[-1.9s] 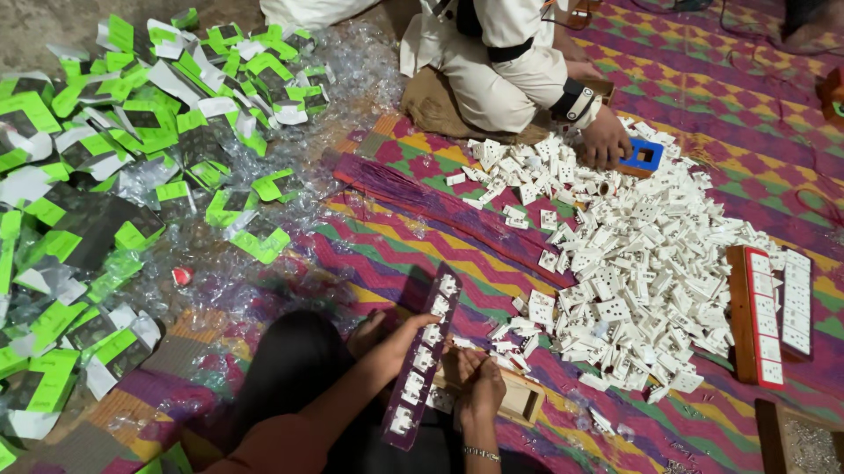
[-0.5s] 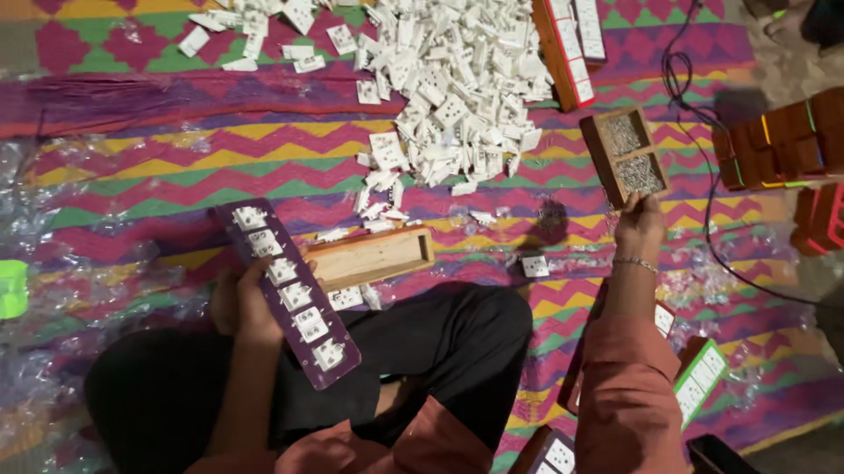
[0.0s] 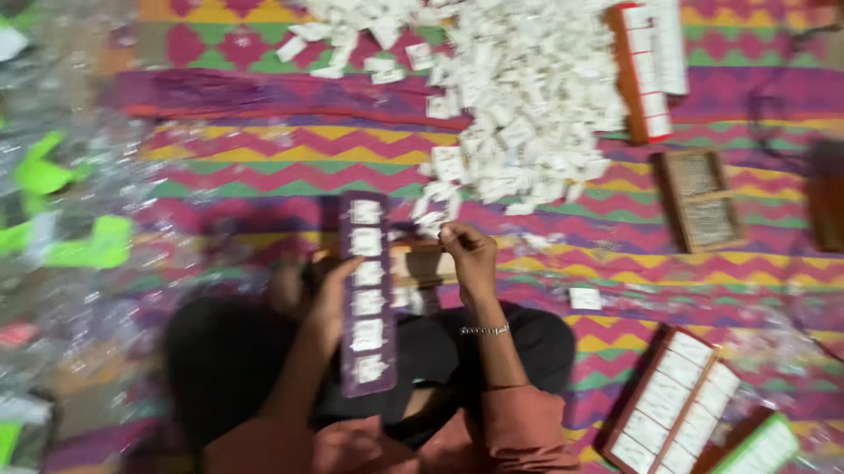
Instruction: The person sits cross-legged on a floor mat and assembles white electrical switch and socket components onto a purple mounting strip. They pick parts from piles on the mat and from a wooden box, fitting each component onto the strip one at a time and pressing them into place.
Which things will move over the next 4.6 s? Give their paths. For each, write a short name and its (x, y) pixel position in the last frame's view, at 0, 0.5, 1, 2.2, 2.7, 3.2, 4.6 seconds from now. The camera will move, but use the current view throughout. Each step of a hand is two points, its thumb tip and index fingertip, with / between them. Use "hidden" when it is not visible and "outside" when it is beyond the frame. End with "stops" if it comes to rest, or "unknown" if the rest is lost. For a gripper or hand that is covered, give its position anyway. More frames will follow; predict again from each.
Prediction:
purple mounting strip with white switches and sockets: (368, 295) (383, 291) (380, 284) (377, 280) (371, 278) (368, 274) (371, 262)
left hand: (364, 257)/(387, 261) (377, 257)/(401, 268) (372, 244)/(389, 254) (370, 237)/(384, 249) (366, 233)/(379, 246) (362, 230)/(378, 244) (360, 228)/(376, 236)
right hand: (450, 231)/(449, 228) (403, 250)/(400, 252) (396, 234)/(393, 237) (386, 236)/(387, 230) (380, 229)/(382, 227) (376, 227)/(377, 220) (390, 237)/(381, 211)

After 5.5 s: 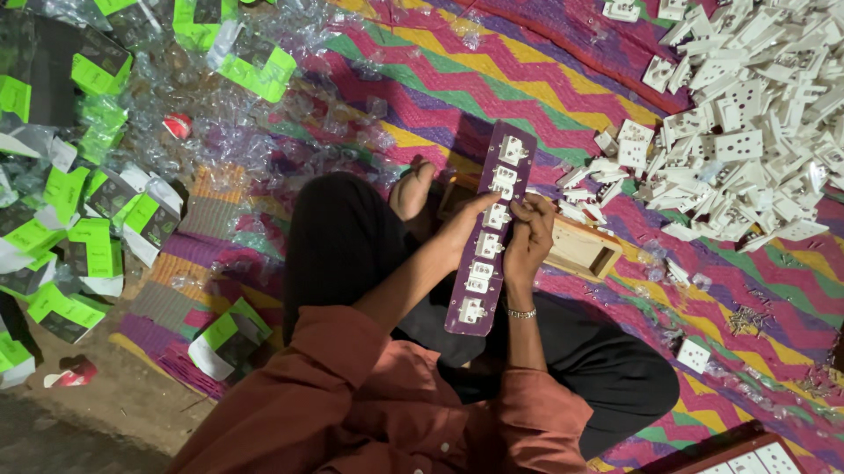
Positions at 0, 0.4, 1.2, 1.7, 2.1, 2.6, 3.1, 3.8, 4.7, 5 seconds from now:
purple mounting strip with white switches and sockets: (492, 228) (499, 223) (508, 215) (502, 215) (494, 216) (488, 226) (483, 226) (484, 217) (484, 211) (486, 208)
left hand: (496, 195)/(504, 204) (507, 195)/(515, 205) (522, 191)/(524, 191) (517, 184)/(522, 188) (517, 181)/(517, 179) (511, 188)/(516, 196) (504, 192)/(509, 200) (501, 190)/(506, 197) (500, 188)/(505, 194) (501, 188)/(510, 190)
right hand: (520, 218)/(510, 206) (526, 203)/(530, 195) (542, 189)/(538, 195) (534, 181)/(535, 189) (533, 178)/(532, 193) (527, 193)/(529, 187) (522, 197)/(525, 188) (517, 192)/(519, 191) (515, 190)/(520, 187) (514, 184)/(517, 199)

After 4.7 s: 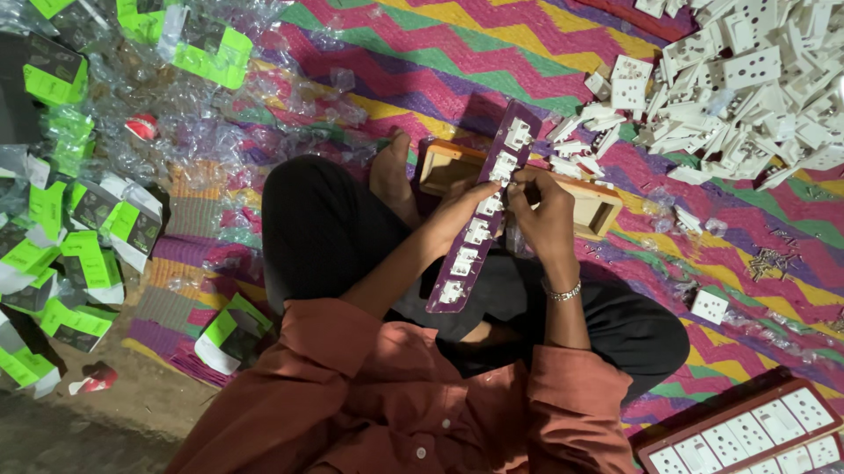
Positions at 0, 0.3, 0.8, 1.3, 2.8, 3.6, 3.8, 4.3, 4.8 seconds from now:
purple mounting strip with white switches and sockets: (484, 208) (485, 206) (485, 207) (485, 207) (487, 217) (481, 216) (464, 210) (455, 203) (427, 194)
left hand: (498, 183)/(504, 188) (499, 185)/(509, 183) (495, 185)/(506, 181) (494, 183)/(507, 190) (491, 184)/(506, 193) (477, 181)/(497, 197) (461, 170)/(475, 176) (453, 164)/(469, 156) (425, 156)/(404, 142)
right hand: (513, 185)/(519, 180) (513, 177)/(518, 190) (515, 178)/(521, 195) (548, 173)/(538, 180) (543, 181)/(521, 172) (503, 191)/(496, 185) (539, 183)/(531, 191) (698, 396)/(681, 396) (782, 352)/(775, 355)

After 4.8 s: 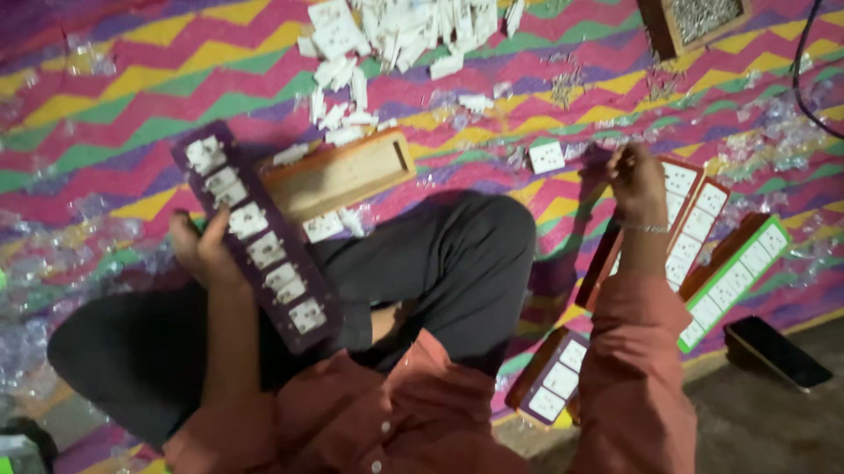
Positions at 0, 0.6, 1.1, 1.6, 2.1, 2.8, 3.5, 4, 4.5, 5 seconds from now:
purple mounting strip with white switches and sockets: (256, 234) (265, 229) (269, 230) (261, 238) (266, 235) (299, 223) (299, 211) (306, 212) (295, 214) (303, 217)
wooden two-compartment tray of screws: (704, 16) outside (702, 12) (679, 50) (661, 71) stops
left hand: (223, 206)/(196, 209) (234, 203)/(203, 195) (243, 210)/(212, 201) (227, 213)/(198, 210) (233, 207)/(181, 199) (270, 198)/(278, 192) (277, 201)/(292, 192) (288, 207)/(296, 196) (282, 204)/(293, 196) (299, 210)/(303, 197)
right hand: (631, 140)/(627, 147) outside (659, 69)/(673, 55) (651, 110)/(663, 115) (580, 90)/(583, 85) (502, 65)/(502, 68) (318, 167)/(307, 170) (316, 186)/(306, 177) (308, 174)/(298, 185) (314, 180)/(318, 195)

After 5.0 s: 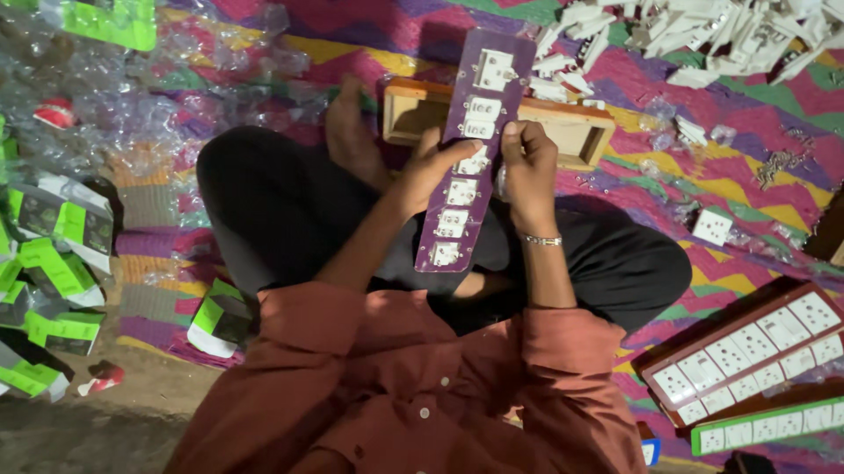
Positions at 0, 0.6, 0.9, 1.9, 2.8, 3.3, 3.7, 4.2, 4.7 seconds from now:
purple mounting strip with white switches and sockets: (473, 154) (461, 157) (460, 165) (463, 166) (466, 168) (465, 166) (463, 165) (465, 166) (463, 177)
right hand: (509, 126)/(498, 141) (699, 137)/(704, 135) (774, 150)/(780, 141) (506, 140)/(506, 147) (491, 144)/(490, 143) (488, 145)/(489, 139) (486, 151)/(490, 139) (488, 154)/(488, 142) (489, 146)/(495, 145)

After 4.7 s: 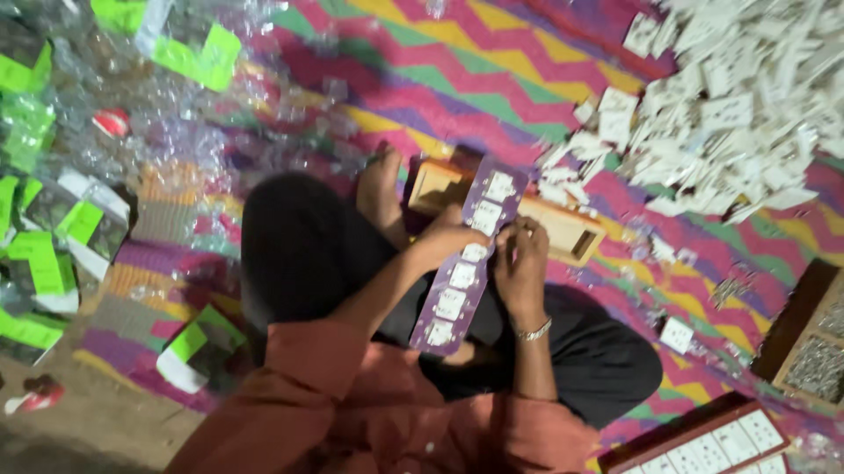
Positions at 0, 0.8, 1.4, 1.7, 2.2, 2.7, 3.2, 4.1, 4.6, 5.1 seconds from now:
right hand: (501, 236)/(506, 236) (496, 227)/(499, 222) (497, 226)/(499, 223) (497, 226)/(500, 223) (493, 228)/(497, 223) (492, 235)/(496, 227) (492, 237)/(496, 229) (493, 242)/(495, 233) (502, 252)/(500, 241) (501, 253)/(498, 246)

